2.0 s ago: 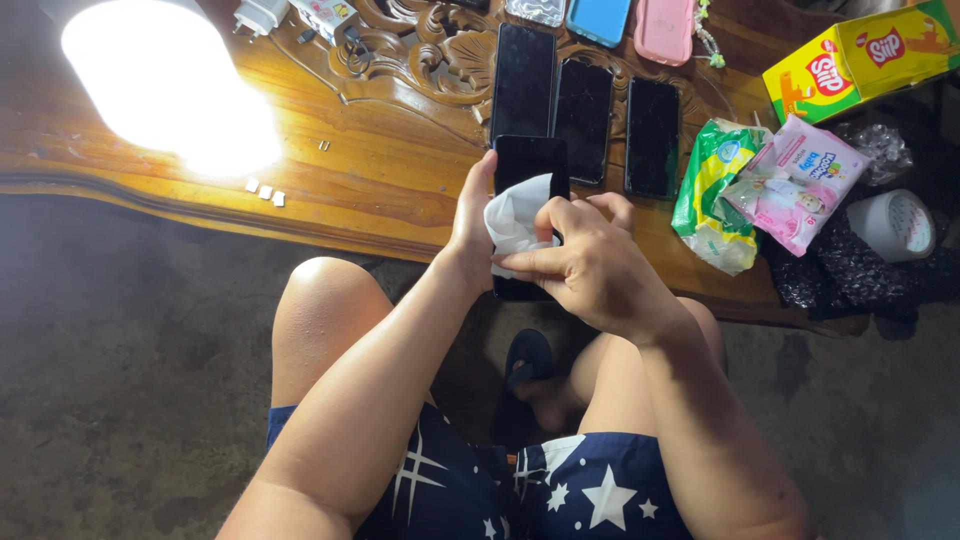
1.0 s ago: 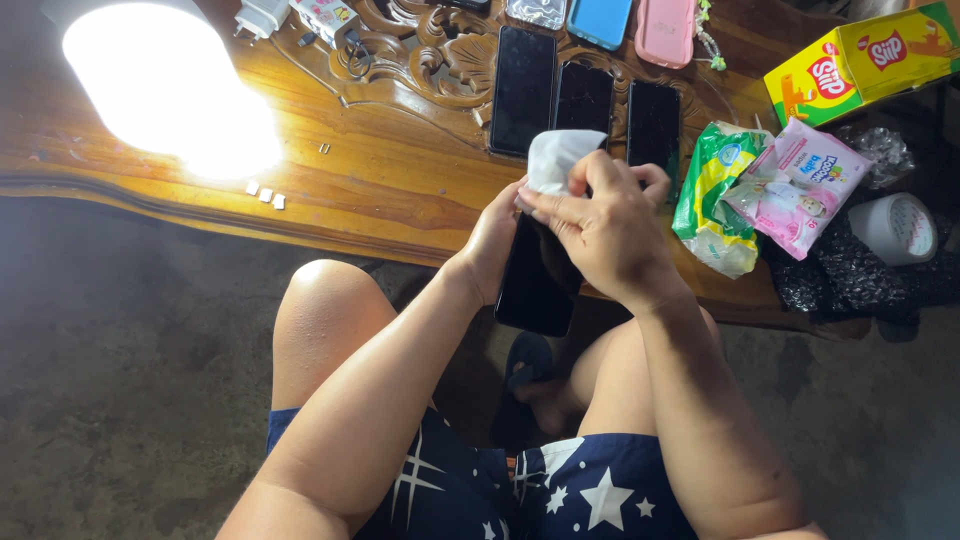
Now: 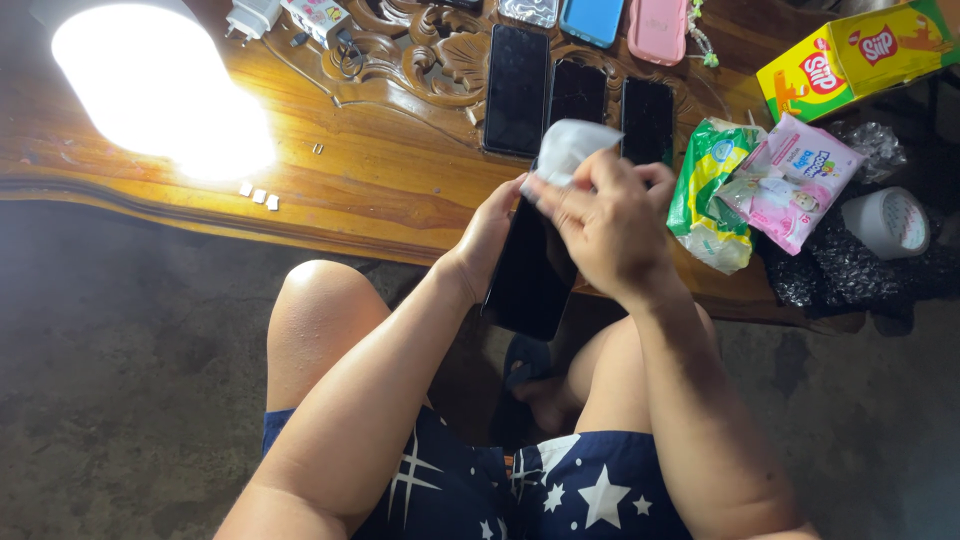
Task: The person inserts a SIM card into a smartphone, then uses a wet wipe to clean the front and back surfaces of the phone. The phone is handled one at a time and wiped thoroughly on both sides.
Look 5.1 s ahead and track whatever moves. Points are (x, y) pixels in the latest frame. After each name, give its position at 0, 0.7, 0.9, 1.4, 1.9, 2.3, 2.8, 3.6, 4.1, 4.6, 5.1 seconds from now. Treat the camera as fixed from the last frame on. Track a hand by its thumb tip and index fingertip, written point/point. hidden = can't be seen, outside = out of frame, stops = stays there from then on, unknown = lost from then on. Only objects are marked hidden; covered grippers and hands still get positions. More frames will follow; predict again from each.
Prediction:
black smartphone: (543, 252) (537, 240) (536, 236) (533, 228) (527, 224) (527, 223) (527, 219) (530, 219) (532, 221) (525, 213) (516, 205)
white wet wipe: (571, 152) (556, 176) (543, 193) (537, 206) (570, 192) (542, 240) (544, 220) (558, 201) (523, 251) (517, 252) (507, 273)
left hand: (524, 176)/(573, 202) (516, 163)/(571, 192) (510, 163)/(565, 186) (503, 156)/(564, 183) (485, 144)/(566, 181) (485, 145)/(562, 172) (482, 140)/(556, 169) (492, 144)/(564, 176) (495, 145)/(559, 181) (484, 140)/(553, 172) (464, 135)/(543, 156)
right hand: (543, 204)/(533, 180) (542, 225)/(528, 207) (533, 241)/(522, 231) (525, 260)/(514, 247) (541, 258)/(529, 246) (545, 295)/(529, 278) (536, 273)/(525, 257) (559, 239)/(544, 227) (544, 283)/(509, 255) (521, 290)/(502, 265) (512, 294)/(494, 275)

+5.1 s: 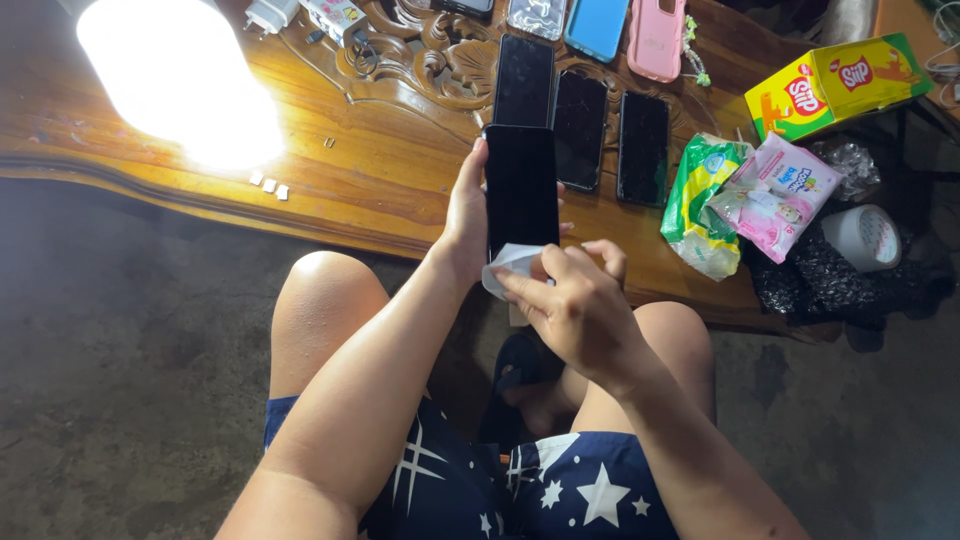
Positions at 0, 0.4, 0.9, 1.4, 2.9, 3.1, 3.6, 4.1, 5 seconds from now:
black smartphone: (522, 208) (509, 194) (508, 193) (513, 195) (536, 223) (537, 224) (542, 237) (541, 246) (545, 252)
white wet wipe: (514, 272) (545, 271) (538, 277) (523, 268) (586, 236) (571, 266) (601, 221) (612, 199) (604, 198)
left hand: (475, 138)/(550, 163) (451, 131)/(534, 149) (446, 129)/(530, 145) (457, 132)/(540, 150) (499, 146)/(571, 176) (505, 148)/(572, 184) (521, 156)/(575, 194) (527, 162)/(586, 208) (538, 169)/(588, 215)
right hand: (518, 292)/(501, 273) (534, 289)/(525, 263) (543, 295)/(531, 267) (532, 297)/(513, 272) (580, 260)/(568, 232) (579, 283)/(561, 259) (598, 249)/(583, 224) (607, 230)/(592, 196) (608, 217)/(593, 194)

